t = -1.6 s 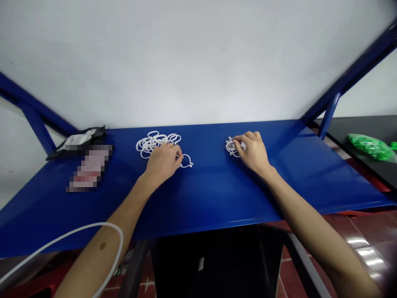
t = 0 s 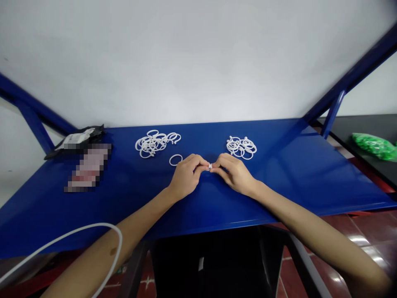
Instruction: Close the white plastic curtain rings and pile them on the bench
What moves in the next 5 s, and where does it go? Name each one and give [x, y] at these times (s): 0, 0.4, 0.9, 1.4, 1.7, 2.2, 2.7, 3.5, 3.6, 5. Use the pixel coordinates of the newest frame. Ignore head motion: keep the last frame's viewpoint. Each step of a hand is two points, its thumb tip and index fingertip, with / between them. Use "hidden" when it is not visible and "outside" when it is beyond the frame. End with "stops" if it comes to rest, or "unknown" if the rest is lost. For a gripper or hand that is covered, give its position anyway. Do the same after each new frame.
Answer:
white plastic curtain ring: [210, 167] [226, 147] [231, 140] hidden hidden hidden hidden hidden hidden hidden
white plastic curtain ring: [176, 160] [179, 160] [181, 161] [192, 163] [206, 161] [209, 166] [209, 170] [250, 135] [250, 136] hidden
left hand: [205, 163]/[207, 168] [198, 156]/[201, 150] [177, 161]/[187, 158] [190, 159]/[192, 159] [200, 161]/[200, 162] [205, 164]/[207, 166] [206, 168]/[204, 175] [181, 147]/[181, 141] [181, 148]/[182, 144] [203, 157]/[203, 148]
right hand: [213, 169]/[213, 171] [224, 142]/[223, 143] [231, 135]/[230, 138] [217, 149]/[217, 149] [207, 162]/[207, 163] [210, 165]/[210, 168] [212, 170]/[215, 178] [251, 132]/[248, 134] [251, 132]/[248, 135] [211, 165]/[212, 169]

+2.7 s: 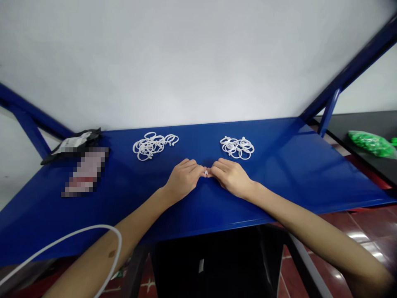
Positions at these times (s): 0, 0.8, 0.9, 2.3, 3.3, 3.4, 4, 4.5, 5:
white plastic curtain ring: [206, 172] [246, 136] [246, 137] hidden hidden hidden hidden hidden hidden
white plastic curtain ring: hidden hidden hidden [206, 162] [206, 171] [205, 172] [209, 165] [238, 139] hidden
white plastic curtain ring: [173, 139] [173, 139] [173, 139] [173, 139] [173, 139] [173, 139] [173, 139] [174, 140] [195, 154]
left hand: [204, 169]/[202, 176] [179, 149]/[179, 142] [179, 149]/[180, 146] [201, 159]/[200, 149] [204, 168]/[204, 173] [202, 170]/[204, 176] [206, 165]/[208, 161] [180, 150]/[181, 142] [192, 157]/[194, 159]
right hand: [210, 171]/[213, 179] [248, 132]/[245, 134] [248, 133]/[245, 135] [208, 166]/[210, 170] [210, 172]/[209, 176] [210, 175]/[208, 178] [211, 164]/[210, 164] [239, 136]/[237, 138] [225, 147]/[223, 145]

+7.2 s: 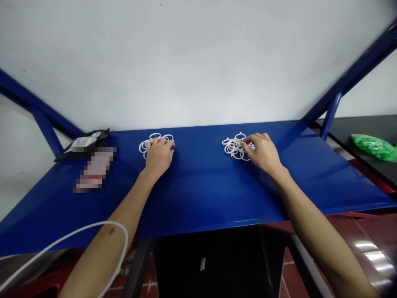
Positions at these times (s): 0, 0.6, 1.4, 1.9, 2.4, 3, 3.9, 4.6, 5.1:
white plastic curtain ring: hidden hidden [211, 166] [210, 171] [220, 157] [258, 146] stops
white plastic curtain ring: [168, 137] [168, 137] [168, 137] [168, 137] [168, 137] [174, 145] [202, 168] [211, 164] [214, 164]
left hand: [172, 149]/[175, 147] [172, 149]/[171, 147] [208, 163]/[208, 159] [210, 163]/[210, 165] [204, 157]/[205, 146] [178, 146]/[177, 146] [200, 162]/[199, 164] [206, 161]/[209, 159] [208, 163]/[208, 160]
right hand: [242, 143]/[243, 145] [222, 157]/[223, 160] [212, 165]/[210, 165] [212, 168]/[211, 171] [222, 155]/[219, 154] [258, 143]/[259, 144] [211, 167]/[211, 163] [213, 162]/[212, 165] [216, 162]/[213, 164]

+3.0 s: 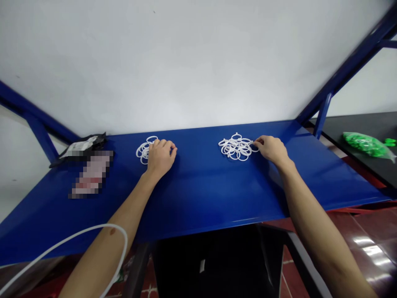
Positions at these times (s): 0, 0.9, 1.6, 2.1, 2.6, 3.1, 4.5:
white plastic curtain ring: [171, 147] [199, 169] [207, 165] [210, 165] [250, 149] hidden hidden
white plastic curtain ring: [161, 152] [161, 152] [161, 152] [161, 152] [174, 152] [188, 152] [207, 175]
left hand: [175, 148]/[174, 149] [197, 164]/[196, 166] [203, 163]/[205, 161] [204, 164]/[205, 162] [169, 155]/[168, 159] [188, 158]/[189, 159] [204, 173]/[203, 180]
right hand: [254, 143]/[255, 144] [208, 168]/[208, 164] [209, 164]/[209, 166] [213, 163]/[209, 165] [248, 147]/[248, 147] [242, 140]/[240, 141] [209, 177]/[208, 180]

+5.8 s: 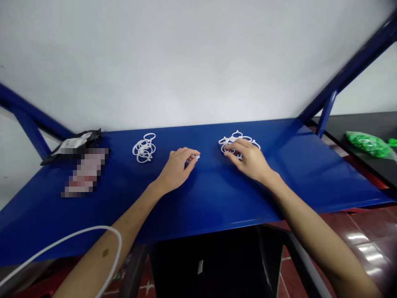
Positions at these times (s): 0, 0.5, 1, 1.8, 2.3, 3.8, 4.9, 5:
white plastic curtain ring: [194, 156] [207, 164] [208, 172] [246, 148] hidden hidden hidden hidden
white plastic curtain ring: hidden hidden hidden hidden hidden [205, 164] [234, 145] [242, 141]
left hand: [195, 159]/[200, 156] [204, 162]/[206, 160] [203, 167]/[206, 172] [163, 148]/[163, 146] [161, 149]/[161, 150] [204, 161]/[204, 160] [178, 148]/[176, 142] [168, 150]/[164, 144]
right hand: [227, 153]/[224, 151] [212, 165]/[210, 165] [209, 172]/[208, 176] [240, 148]/[241, 152] [241, 146]/[240, 147] [208, 170]/[208, 167] [232, 146]/[228, 146] [238, 143]/[235, 144]

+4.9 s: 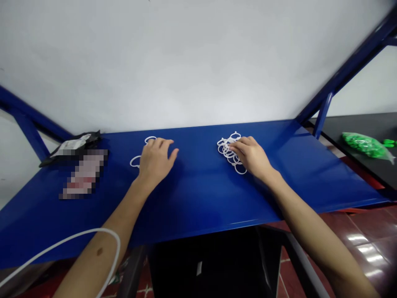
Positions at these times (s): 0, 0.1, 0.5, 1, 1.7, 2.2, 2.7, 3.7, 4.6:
white plastic curtain ring: [233, 146] [240, 142] [240, 142] hidden hidden hidden hidden hidden hidden
white plastic curtain ring: hidden hidden hidden [175, 155] [199, 173] [205, 166] [206, 161] [206, 164] [205, 169]
white plastic curtain ring: hidden hidden hidden [171, 157] [196, 167] [192, 160] [174, 158] stops
left hand: [177, 149]/[175, 143] [167, 152]/[163, 146] [163, 153]/[163, 150] [185, 153]/[185, 149] [202, 160]/[200, 159] [194, 155]/[192, 156] [188, 155]/[186, 152] [202, 161]/[200, 160] [202, 164]/[202, 163]
right hand: [230, 147]/[227, 147] [236, 144]/[233, 145] [237, 144]/[235, 143] [219, 156]/[213, 154] [204, 170]/[207, 171] [210, 162]/[213, 165] [211, 160]/[214, 163] [210, 164]/[208, 161] [210, 167]/[205, 167]

